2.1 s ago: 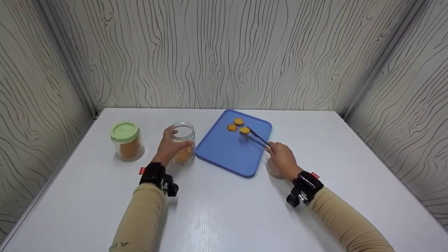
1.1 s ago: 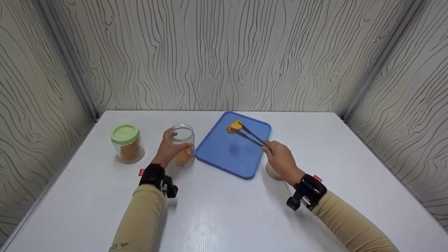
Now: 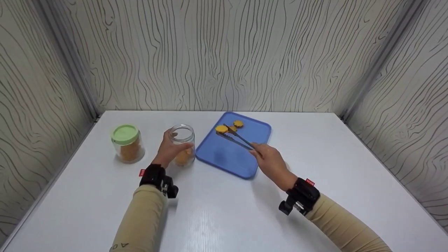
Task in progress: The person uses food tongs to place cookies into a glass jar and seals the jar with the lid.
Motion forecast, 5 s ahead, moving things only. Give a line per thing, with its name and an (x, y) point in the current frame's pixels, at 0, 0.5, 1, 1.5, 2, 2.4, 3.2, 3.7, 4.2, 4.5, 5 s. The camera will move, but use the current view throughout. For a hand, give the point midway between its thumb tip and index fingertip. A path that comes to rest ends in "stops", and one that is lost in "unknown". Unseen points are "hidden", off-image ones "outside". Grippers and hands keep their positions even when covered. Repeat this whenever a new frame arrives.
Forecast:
metal food tongs: (239, 141) (231, 139) (223, 139) (216, 139) (209, 140) (208, 139) (227, 141) (232, 142) (235, 143) (237, 143) (239, 145)
round yellow cookie: (221, 129) (213, 128) (204, 128) (196, 128) (189, 130) hidden hidden hidden hidden hidden hidden
right hand: (255, 154) (249, 153) (241, 152) (234, 153) (227, 153) (226, 152) (243, 155) (249, 156) (251, 158) (253, 158) (255, 160)

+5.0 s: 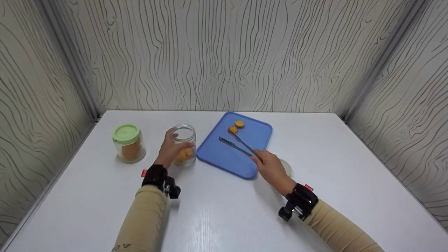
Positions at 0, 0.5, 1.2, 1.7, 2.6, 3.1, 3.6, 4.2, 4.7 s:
metal food tongs: (241, 145) (245, 145) (248, 142) (250, 139) (252, 135) (250, 133) stops
right hand: (257, 161) (261, 161) (262, 159) (263, 156) (264, 153) (262, 149) (260, 147) stops

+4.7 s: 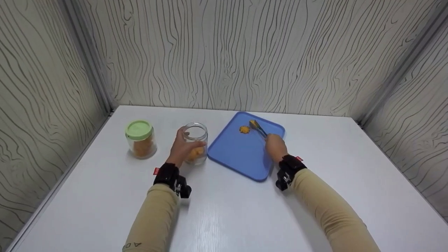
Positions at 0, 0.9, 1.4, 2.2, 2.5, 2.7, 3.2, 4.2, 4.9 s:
metal food tongs: (262, 132) (265, 132) (269, 133) (270, 134) (271, 134) (270, 134) (269, 135) (260, 135) (252, 134)
round yellow cookie: (253, 124) (255, 124) (259, 124) (259, 124) (259, 124) (259, 124) (256, 124) (245, 121) (235, 121)
right hand: (271, 147) (277, 150) (281, 152) (285, 152) (285, 153) (285, 153) (284, 154) (277, 153) (269, 152)

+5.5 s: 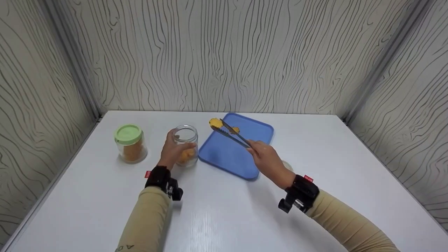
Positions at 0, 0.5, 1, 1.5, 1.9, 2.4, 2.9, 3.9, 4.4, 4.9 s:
metal food tongs: (233, 135) (225, 137) (219, 138) (213, 140) (209, 140) (217, 136) (244, 131) (250, 138) stops
round yellow cookie: (216, 123) (207, 125) (200, 126) (193, 129) (189, 129) hidden hidden hidden hidden hidden
right hand: (252, 152) (245, 153) (240, 154) (234, 156) (229, 155) (235, 152) (257, 150) (263, 153) stops

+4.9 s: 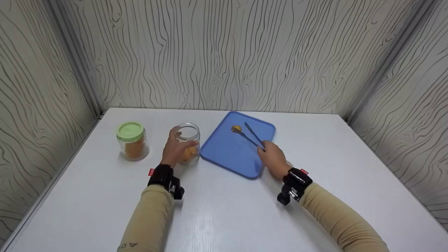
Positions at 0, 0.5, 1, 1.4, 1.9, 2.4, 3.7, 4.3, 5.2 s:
metal food tongs: (252, 137) (250, 138) (248, 138) (247, 139) (246, 137) (244, 135) (248, 134) (246, 134) (241, 134)
round orange-yellow cookie: (237, 129) (237, 129) (237, 129) (237, 129) (237, 129) (237, 128) (236, 126) (233, 125) (226, 124)

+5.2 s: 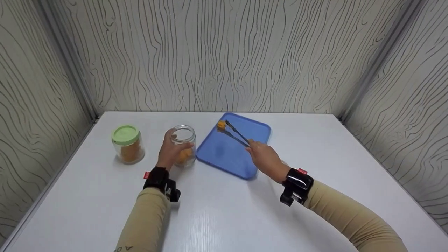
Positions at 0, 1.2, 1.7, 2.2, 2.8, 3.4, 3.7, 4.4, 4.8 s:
metal food tongs: (236, 135) (214, 134) (204, 137) (212, 137) (228, 140) (236, 147) (239, 148) (242, 158) (245, 163)
round orange-yellow cookie: (221, 125) (196, 123) (186, 127) hidden hidden hidden hidden hidden hidden
right hand: (253, 151) (232, 149) (222, 152) (230, 152) (246, 154) (253, 162) (255, 163) (259, 173) (261, 179)

